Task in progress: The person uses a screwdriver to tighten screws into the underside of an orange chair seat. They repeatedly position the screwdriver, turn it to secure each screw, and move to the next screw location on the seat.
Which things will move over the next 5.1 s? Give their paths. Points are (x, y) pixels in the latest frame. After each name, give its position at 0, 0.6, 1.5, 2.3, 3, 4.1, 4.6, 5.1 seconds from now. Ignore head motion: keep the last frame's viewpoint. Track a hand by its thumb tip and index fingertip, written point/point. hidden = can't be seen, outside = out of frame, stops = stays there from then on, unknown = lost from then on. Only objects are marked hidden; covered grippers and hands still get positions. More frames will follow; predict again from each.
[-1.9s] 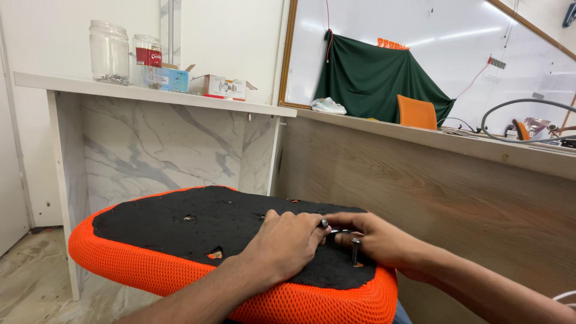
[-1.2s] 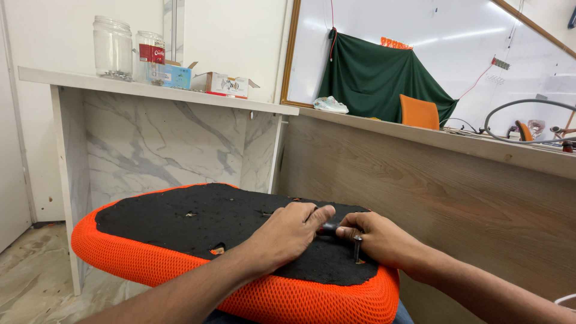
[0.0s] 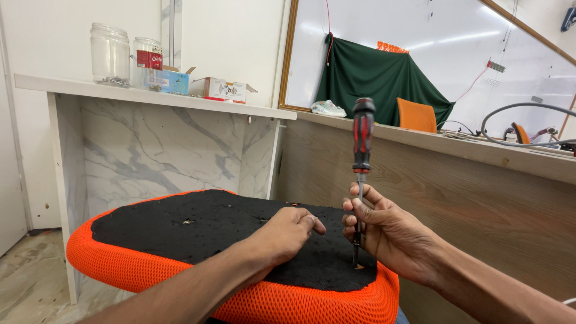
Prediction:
left hand: (313, 217)/(324, 235) (325, 229)/(331, 240) (354, 244)/(348, 252) (367, 237)/(360, 241) (363, 241)/(367, 247) (364, 241)/(360, 244) (364, 238)/(366, 242) (367, 247)/(362, 245)
right hand: (355, 200)/(352, 192) (357, 196)/(354, 192) (348, 204)/(342, 196) (357, 200)/(348, 192) (360, 198)/(349, 203) (359, 196)/(354, 205) (368, 199)/(355, 205) (357, 201)/(351, 206)

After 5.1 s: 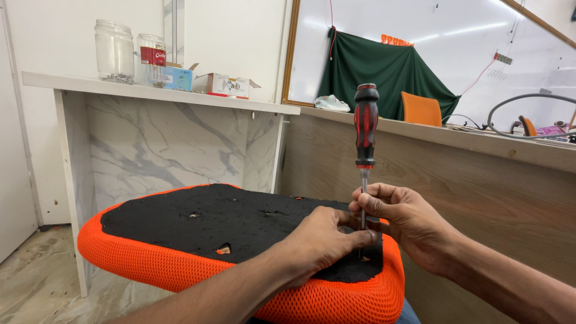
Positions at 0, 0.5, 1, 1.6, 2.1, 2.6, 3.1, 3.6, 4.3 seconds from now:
red and black screwdriver: (364, 162) (371, 161) (368, 164) (368, 165) (377, 165) (372, 166) stops

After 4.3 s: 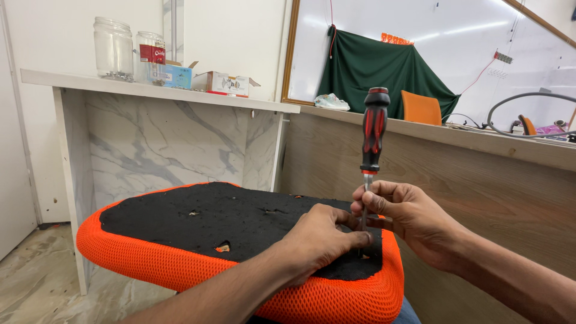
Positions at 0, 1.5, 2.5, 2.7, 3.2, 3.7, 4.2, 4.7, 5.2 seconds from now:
red and black screwdriver: (370, 167) (374, 171) (373, 172) (373, 172) (370, 174) (369, 174) (370, 174) (370, 174) (362, 175)

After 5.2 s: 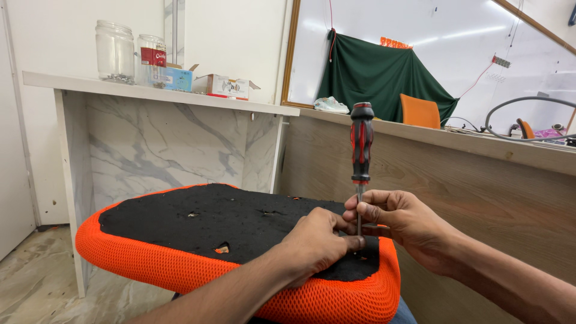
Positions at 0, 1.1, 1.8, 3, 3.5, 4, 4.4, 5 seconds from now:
red and black screwdriver: (361, 178) (365, 182) (363, 181) (352, 180) (369, 183) (364, 180) (369, 173) (328, 241)
dark metal screw: (359, 255) hidden hidden hidden (358, 258) (358, 259) (377, 228) (377, 228)
left hand: (366, 246)/(361, 240) (362, 257)/(353, 248) (361, 255)/(357, 245) (361, 253)/(354, 250) (359, 255)/(354, 253) (360, 256)/(355, 247) (353, 241)/(351, 236) (91, 221)/(67, 234)
right hand: (360, 205)/(351, 211) (355, 214)/(355, 220) (360, 210)/(351, 214) (363, 177)/(339, 182) (379, 169)/(353, 181) (361, 174)/(349, 186) (371, 169)/(352, 179) (308, 250)/(319, 250)

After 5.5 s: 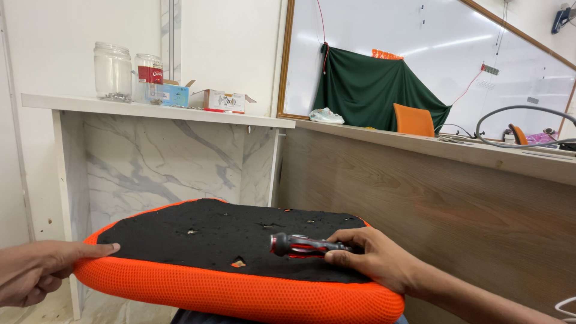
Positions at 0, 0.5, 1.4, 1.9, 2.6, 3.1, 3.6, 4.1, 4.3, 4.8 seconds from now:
red and black screwdriver: (335, 248) (356, 235) (276, 240) (280, 240) (257, 237) (272, 240) stops
orange chair seat with black underside: (239, 255) (262, 251) (249, 249) stops
dark metal screw: hidden hidden hidden hidden (290, 219) (289, 235) (287, 252) stops
left hand: (110, 248)/(80, 278) (141, 268)/(95, 303) (202, 221)/(200, 232) (265, 228)/(269, 203) (289, 227)/(286, 230) (267, 244)/(255, 233) stops
right hand: (325, 256)/(324, 259) (354, 241)/(355, 239) (281, 243)/(277, 237) (287, 243)/(280, 236) (291, 217)/(286, 228) (292, 231)/(285, 229) (287, 251)/(290, 247) (281, 250)/(294, 252) (282, 246)/(279, 243) (281, 248)/(293, 247)

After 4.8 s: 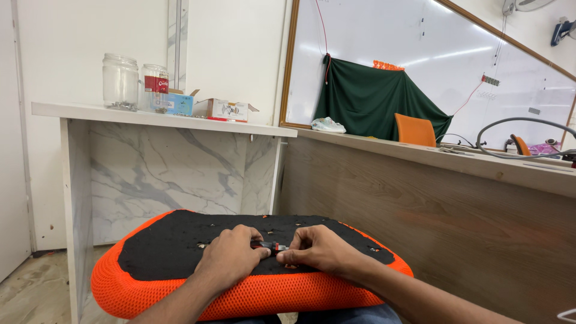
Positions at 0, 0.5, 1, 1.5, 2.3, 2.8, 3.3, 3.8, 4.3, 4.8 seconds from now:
red and black screwdriver: (273, 248) (275, 245) (272, 245) (280, 233) (310, 193) (299, 192) (296, 191) (292, 192) (282, 193) (277, 193)
left hand: (268, 253)/(258, 242) (269, 251)/(259, 239) (268, 253)/(258, 242) (255, 227)/(260, 217) (262, 226)/(270, 230) (267, 228)/(274, 236) (276, 231)/(282, 243) (297, 255)/(286, 258) (295, 252)/(288, 252) (295, 250)/(291, 252)
right hand: (282, 258)/(293, 258) (289, 253)/(289, 254) (285, 243)/(294, 252) (300, 240)/(298, 248) (300, 208)/(299, 210) (293, 209)/(290, 213) (292, 210)/(288, 212) (284, 216)/(285, 217) (281, 216)/(280, 219) (283, 217)/(278, 220)

